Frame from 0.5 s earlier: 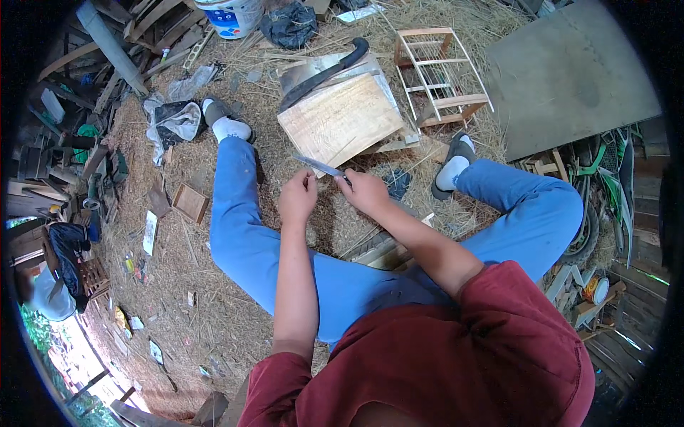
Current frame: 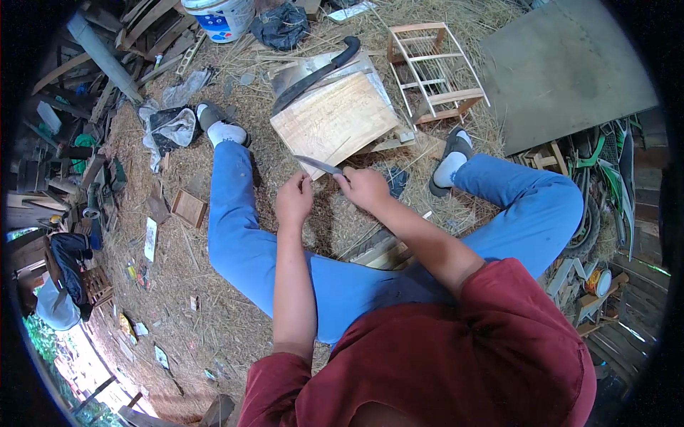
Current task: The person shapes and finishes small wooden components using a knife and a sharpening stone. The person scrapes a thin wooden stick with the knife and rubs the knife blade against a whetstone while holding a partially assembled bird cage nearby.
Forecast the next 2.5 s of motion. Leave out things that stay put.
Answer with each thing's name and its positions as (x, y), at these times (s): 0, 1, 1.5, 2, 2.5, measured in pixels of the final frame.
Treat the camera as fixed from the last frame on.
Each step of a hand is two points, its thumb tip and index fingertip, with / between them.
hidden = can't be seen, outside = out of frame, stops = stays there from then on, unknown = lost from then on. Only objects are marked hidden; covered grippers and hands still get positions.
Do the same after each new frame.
small knife with black handle: (325, 168) (330, 155) (353, 137) (399, 34) (484, 15)
thin wooden stick: (329, 158) (325, 157) (328, 155) (357, 105) (442, 81)
left hand: (307, 179)/(307, 177) (303, 179)/(303, 177) (303, 179)/(303, 175) (328, 151)/(329, 149) (399, 128)/(396, 129)
right hand: (338, 174)/(351, 178) (345, 168)/(355, 174) (358, 158)/(368, 167) (395, 66)/(391, 79) (475, 42)/(469, 49)

